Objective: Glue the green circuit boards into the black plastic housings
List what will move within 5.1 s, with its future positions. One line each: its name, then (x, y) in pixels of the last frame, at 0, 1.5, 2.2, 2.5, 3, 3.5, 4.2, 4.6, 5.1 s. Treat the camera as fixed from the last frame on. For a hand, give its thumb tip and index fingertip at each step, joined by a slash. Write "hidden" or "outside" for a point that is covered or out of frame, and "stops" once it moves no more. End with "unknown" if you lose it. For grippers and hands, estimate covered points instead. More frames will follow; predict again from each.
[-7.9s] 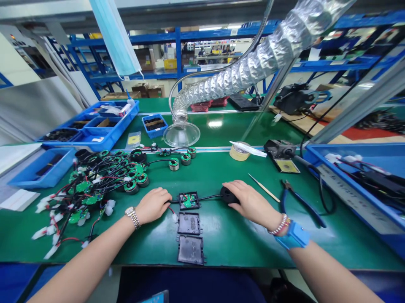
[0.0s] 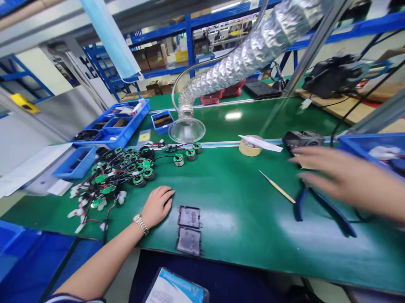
green circuit board with cable and round coil: (161, 157) hidden (188, 200) (185, 196) (187, 188) (187, 193) (188, 195) stops
white glue tube: (261, 144) (261, 144) (261, 144) (261, 144) (261, 144) (258, 144) (236, 180) (216, 206) (212, 206)
left hand: (171, 199)/(176, 192) (197, 177)/(195, 178) (177, 197)/(179, 198) (175, 191)/(177, 193) (179, 192)/(178, 202) (179, 195)/(179, 205) (179, 201)/(176, 212) stops
right hand: (285, 170)/(278, 166) (196, 197)/(192, 175) (222, 203)/(218, 198) (198, 196)/(199, 197) (199, 195)/(196, 195) (267, 140)/(260, 141) (244, 166)/(230, 170) (220, 203)/(208, 194) (214, 202)/(203, 193)

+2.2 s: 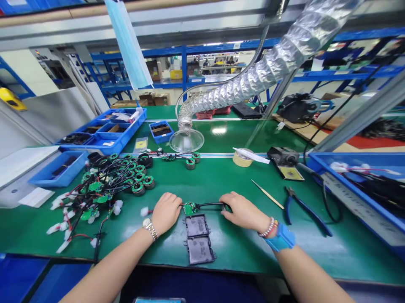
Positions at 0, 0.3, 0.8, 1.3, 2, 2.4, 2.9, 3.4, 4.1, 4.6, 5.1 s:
green circuit board with cable and round coil: (190, 208) (188, 204) (192, 195) (191, 201) (194, 202) stops
white glue tube: (252, 156) (252, 156) (252, 156) (251, 156) (243, 187) (232, 210) (230, 210) (232, 214) (226, 222) (224, 223) (227, 212)
left hand: (179, 205)/(181, 206) (178, 199)/(180, 201) (187, 199)/(184, 210) (185, 202)/(184, 213) (186, 208)/(182, 220) (186, 210)/(180, 221) stops
right hand: (225, 210)/(220, 205) (203, 203)/(202, 205) (204, 202)/(201, 202) (259, 153)/(252, 153) (249, 174)/(235, 178) (233, 207)/(221, 199) (229, 205)/(217, 198) (230, 211)/(218, 202) (224, 221)/(211, 209) (218, 221)/(207, 210) (223, 205)/(213, 200)

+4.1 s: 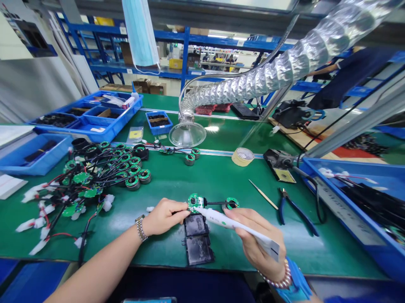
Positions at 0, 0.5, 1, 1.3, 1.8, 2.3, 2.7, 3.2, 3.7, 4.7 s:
green circuit board with cable and round coil: (196, 203) (196, 203) (195, 203) (194, 201) (193, 200) (201, 226) (199, 224) stops
white glue tube: (239, 227) (236, 228) (239, 216) (236, 166) (253, 157) stops
left hand: (189, 212)/(181, 222) (189, 212)/(181, 222) (189, 211)/(181, 221) (188, 208)/(182, 220) (186, 209)/(182, 213) (187, 216)/(191, 217) (185, 218)/(192, 218) (195, 241)/(195, 232) (194, 237)/(195, 231) (192, 237)/(195, 231)
right hand: (239, 226)/(224, 213) (233, 226)/(219, 214) (239, 209)/(225, 203) (250, 165)/(247, 164) (216, 199)/(214, 187) (226, 224)/(226, 231) (221, 222)/(221, 229) (216, 225)/(215, 228) (211, 223)/(210, 227) (212, 223)/(213, 227)

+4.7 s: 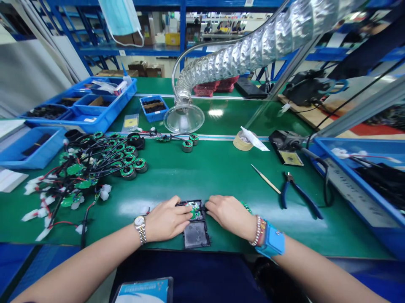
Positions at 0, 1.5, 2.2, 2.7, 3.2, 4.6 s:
black plastic housing: (194, 210) (194, 210) (194, 210) (194, 210) (193, 208) (155, 191)
green circuit board with cable and round coil: (195, 211) (202, 220) (207, 218) (197, 215) (196, 218) (159, 189)
left hand: (188, 221)/(192, 215) (172, 206)/(173, 204) (177, 210)/(177, 212) (173, 212)/(176, 215) (172, 206)/(175, 208) (109, 171)/(113, 173)
right hand: (209, 208)/(211, 211) (196, 219)/(192, 216) (195, 219)/(189, 212) (189, 219)/(185, 209) (231, 210)/(222, 197) (168, 199)/(158, 183)

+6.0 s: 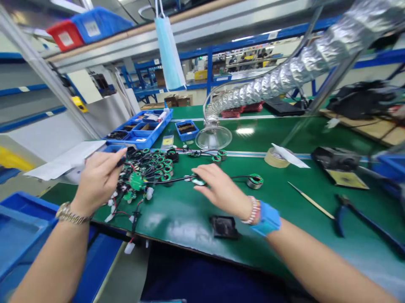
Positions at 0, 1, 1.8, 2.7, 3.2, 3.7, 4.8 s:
green circuit board with cable and round coil: (136, 181) (228, 222) (228, 216) (227, 218) (227, 219) (228, 221) (227, 223)
white glue tube: (289, 157) (289, 157) (287, 156) (281, 193) (279, 200) (285, 231) (276, 236)
left hand: (123, 163)/(129, 148) (214, 217)/(220, 221) (221, 215)/(216, 230) (219, 217)/(213, 227) (220, 219)/(215, 229) (221, 222)/(215, 232) (221, 224)/(218, 234)
right hand: (196, 186)/(190, 173) (249, 220)/(240, 218) (303, 158)/(293, 159) (307, 177)/(294, 185) (293, 183)/(274, 192) (302, 235)/(274, 220) (291, 245)/(266, 226)

